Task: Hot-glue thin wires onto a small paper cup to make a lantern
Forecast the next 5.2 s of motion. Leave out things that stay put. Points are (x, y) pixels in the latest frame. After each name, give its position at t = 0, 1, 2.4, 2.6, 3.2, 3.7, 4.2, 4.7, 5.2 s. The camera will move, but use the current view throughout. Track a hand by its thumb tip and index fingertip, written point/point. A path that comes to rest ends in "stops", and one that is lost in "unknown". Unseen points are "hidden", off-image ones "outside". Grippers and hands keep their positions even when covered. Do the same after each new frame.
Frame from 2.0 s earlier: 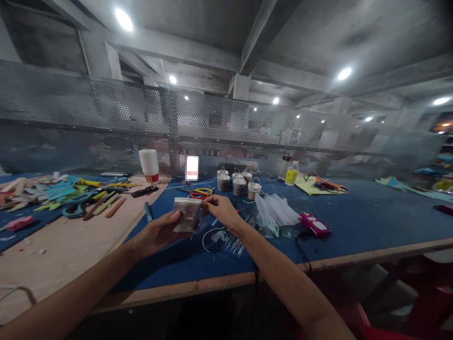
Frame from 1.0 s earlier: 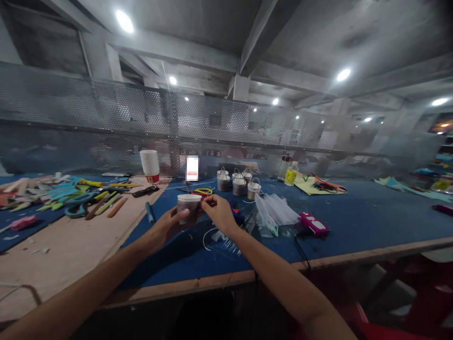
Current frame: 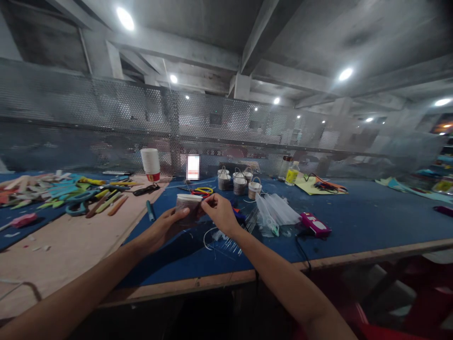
twine-wrapped small paper cup: (189, 208) (188, 209) (174, 201) (174, 203) (178, 206) stops
blue hot glue gun: (239, 216) (239, 216) (230, 192) (220, 193) (209, 208) stops
left hand: (191, 208)/(200, 206) (191, 207)/(200, 205) (172, 200)/(184, 200) (173, 201)/(184, 198) (178, 206)/(187, 206) (181, 206)/(188, 207) (181, 206)/(189, 208) (179, 205)/(188, 208) (177, 205)/(190, 208)
right hand: (202, 202)/(205, 205) (203, 201)/(204, 203) (224, 198)/(227, 199) (214, 201)/(216, 207) (205, 216)/(217, 219) stops

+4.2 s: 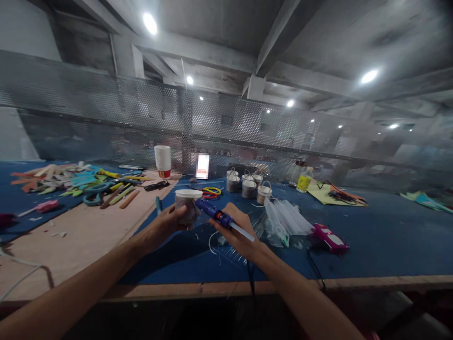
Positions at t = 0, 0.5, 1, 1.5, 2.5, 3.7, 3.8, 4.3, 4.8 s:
blue hot glue gun: (217, 214) (218, 214) (219, 213) (220, 213) (223, 212) (235, 205) (237, 206) (247, 219) (247, 219)
right hand: (214, 223)/(219, 225) (214, 223)/(221, 226) (216, 222)/(222, 224) (216, 221)/(223, 224) (217, 219)/(227, 224) (239, 213)/(241, 207) (242, 215)/(244, 209) (224, 210)/(226, 204) (198, 211)/(202, 210)

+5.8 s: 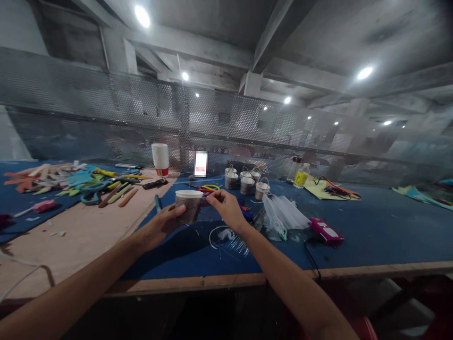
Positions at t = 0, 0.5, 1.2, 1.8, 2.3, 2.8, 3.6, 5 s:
twine-wrapped small paper cup: (188, 206) (190, 207) (190, 210) (193, 207) (191, 205) (190, 207) (185, 205) (160, 187)
left hand: (189, 204)/(200, 202) (188, 205)/(201, 202) (187, 207)/(200, 205) (191, 207)/(201, 201) (199, 209)/(201, 204) (197, 211)/(202, 206) (186, 203)/(193, 201) (153, 188)/(166, 181)
right hand: (207, 197)/(209, 199) (207, 198)/(208, 200) (207, 199)/(207, 201) (207, 196)/(207, 200) (203, 200)/(204, 203) (203, 202)/(205, 204) (206, 203)/(203, 205) (229, 186)/(226, 190)

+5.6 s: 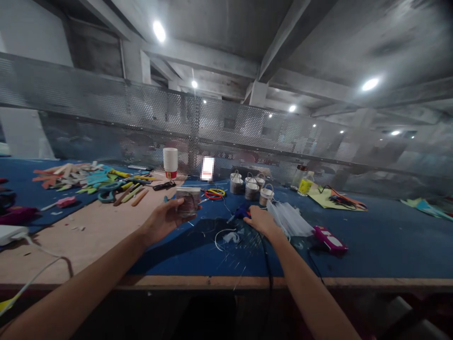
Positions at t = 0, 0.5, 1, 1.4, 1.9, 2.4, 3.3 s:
twine-wrapped small paper cup: (188, 202) (188, 203) (188, 202) (193, 207) (193, 209) (191, 211) (209, 215)
blue hot glue gun: (243, 212) (242, 212) (255, 186) (250, 203) (241, 206) (238, 191) (225, 179)
left hand: (186, 201)/(194, 197) (186, 202)/(194, 196) (185, 202)/(194, 196) (189, 205)/(201, 200) (189, 207)/(201, 200) (183, 209)/(204, 200) (201, 228)/(220, 216)
right hand: (246, 217)/(251, 212) (245, 216)/(250, 208) (252, 193)/(250, 195) (253, 210)/(250, 198) (250, 212)/(248, 206) (243, 198)/(248, 190) (229, 188)/(234, 180)

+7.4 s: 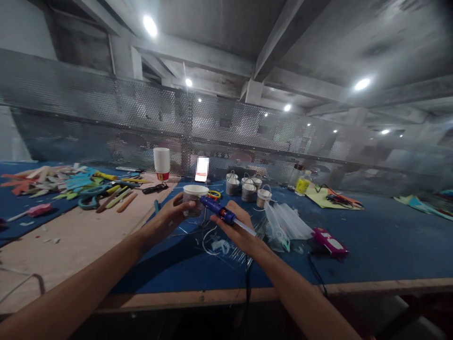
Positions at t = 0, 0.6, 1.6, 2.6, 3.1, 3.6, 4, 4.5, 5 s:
twine-wrapped small paper cup: (195, 201) (195, 201) (192, 200) (191, 200) (190, 200) (189, 202) (188, 203) stops
left hand: (197, 202)/(201, 193) (199, 203)/(201, 194) (194, 201)/(199, 192) (188, 198)/(200, 190) (186, 198)/(198, 192) (182, 199)/(196, 193) (180, 199)/(194, 192) (181, 198)/(197, 195) (177, 197)/(194, 195)
right hand: (214, 219)/(224, 224) (214, 218)/(224, 223) (217, 216)/(227, 222) (217, 215)/(225, 219) (218, 214)/(223, 216) (218, 213)/(223, 215) (218, 213)/(221, 212) stops

